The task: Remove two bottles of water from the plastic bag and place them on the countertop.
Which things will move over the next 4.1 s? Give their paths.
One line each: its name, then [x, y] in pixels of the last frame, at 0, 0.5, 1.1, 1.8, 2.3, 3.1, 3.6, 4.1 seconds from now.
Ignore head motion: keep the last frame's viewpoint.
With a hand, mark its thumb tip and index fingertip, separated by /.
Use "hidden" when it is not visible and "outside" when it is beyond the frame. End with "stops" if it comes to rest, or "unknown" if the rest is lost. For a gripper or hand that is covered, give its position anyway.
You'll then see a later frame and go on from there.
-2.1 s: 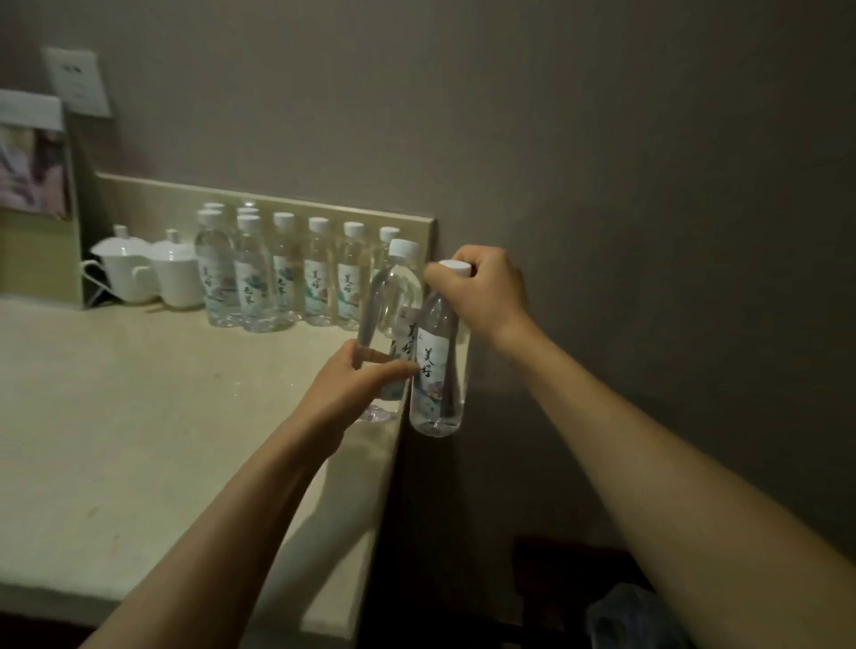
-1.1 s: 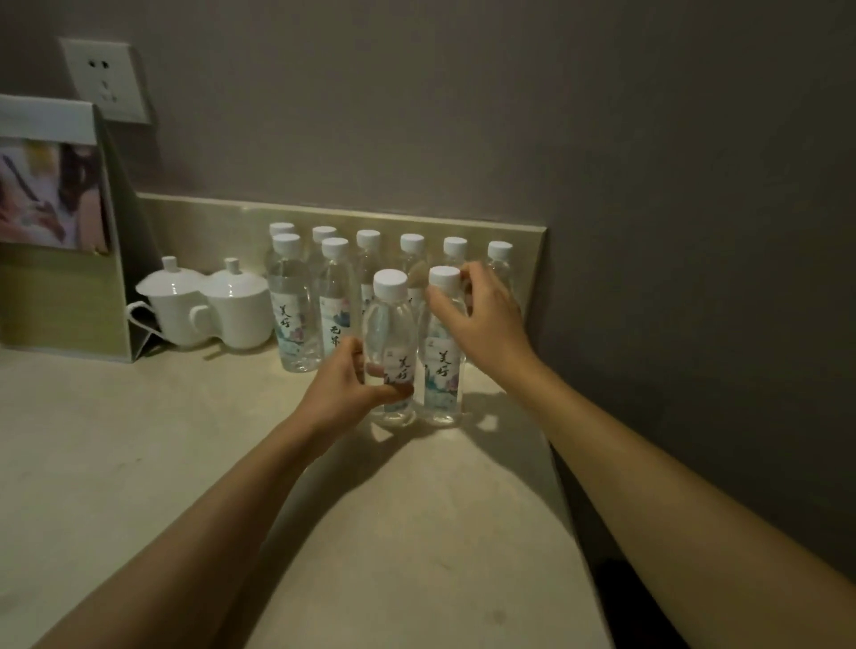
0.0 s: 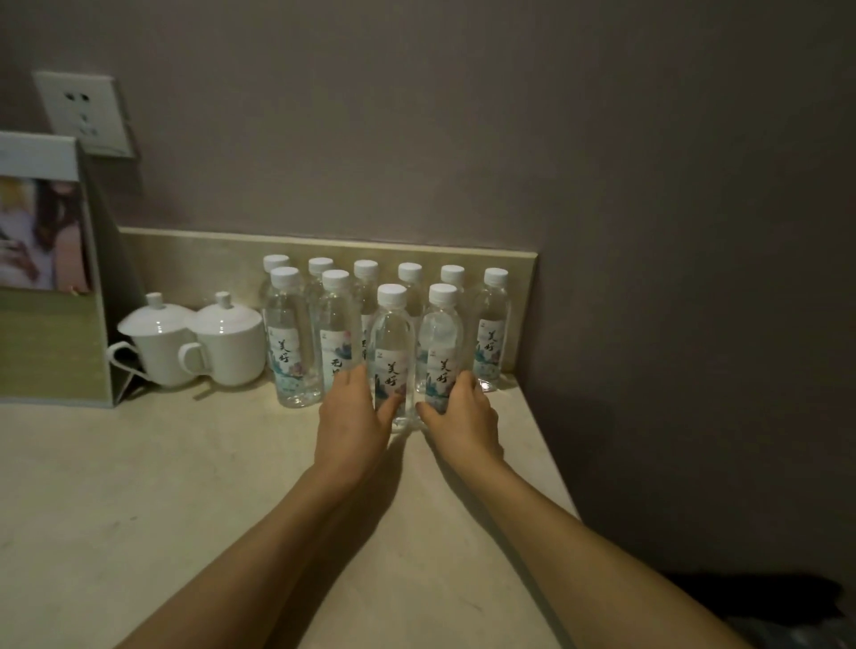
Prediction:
clear water bottle with white cap: [389, 356] [388, 346] [387, 339] stops
left hand: [401, 386]/[378, 369] [400, 385]/[373, 363] [396, 372]/[371, 355] [395, 374]/[369, 351] [397, 376]/[370, 359] [401, 378]/[369, 362] [397, 375]/[369, 362] [395, 386]/[374, 376]
right hand: [419, 399]/[448, 382] [414, 386]/[449, 367] [412, 381]/[449, 359] [409, 381]/[448, 357] [409, 380]/[449, 357] [409, 380]/[446, 363] stops

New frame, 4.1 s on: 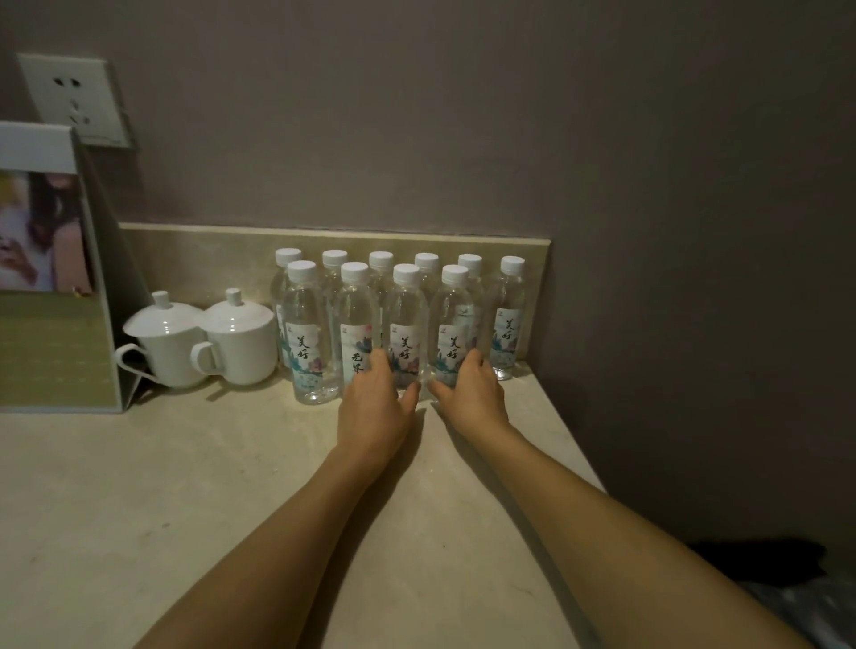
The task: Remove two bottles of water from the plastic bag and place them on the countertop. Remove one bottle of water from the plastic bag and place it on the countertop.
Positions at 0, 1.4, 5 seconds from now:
translucent plastic bag: [802, 612] [802, 612] outside
left hand: [418, 379]/[397, 370] [422, 372]/[393, 363] outside
right hand: [430, 379]/[462, 357] [431, 377]/[464, 363] outside

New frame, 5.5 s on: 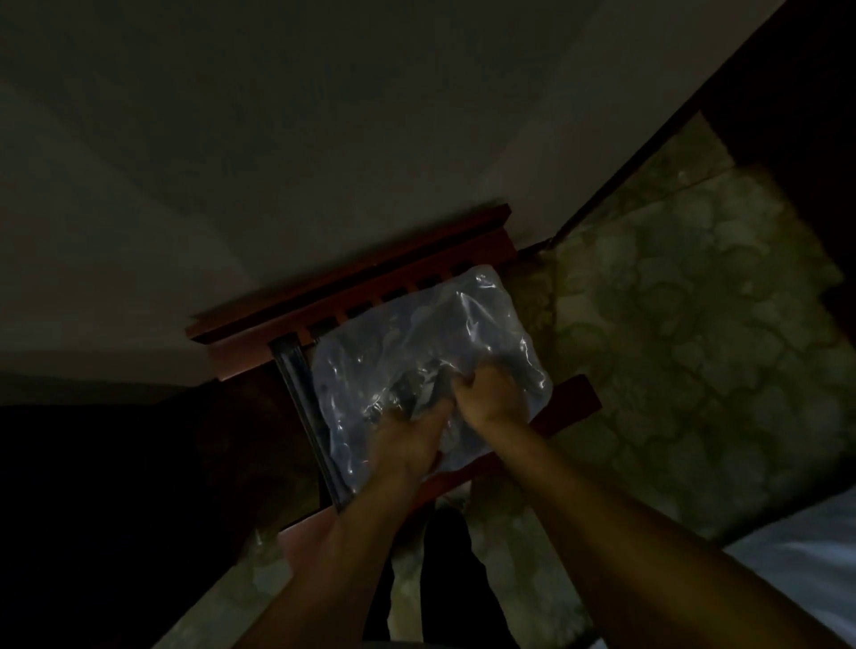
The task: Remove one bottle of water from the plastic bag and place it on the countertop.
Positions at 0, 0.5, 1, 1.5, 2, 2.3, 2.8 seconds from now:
clear water bottle with blue-patterned label: [417, 399] [409, 391] [21, 468] hidden hidden hidden hidden
translucent plastic bag: [425, 371] [407, 370] [407, 370] [407, 370] [407, 370] [407, 370] hidden
left hand: [443, 390]/[424, 408] [415, 399]/[391, 409] outside/[129, 508] unknown
right hand: [456, 365]/[465, 382] [375, 387]/[407, 397] outside/[139, 414] unknown

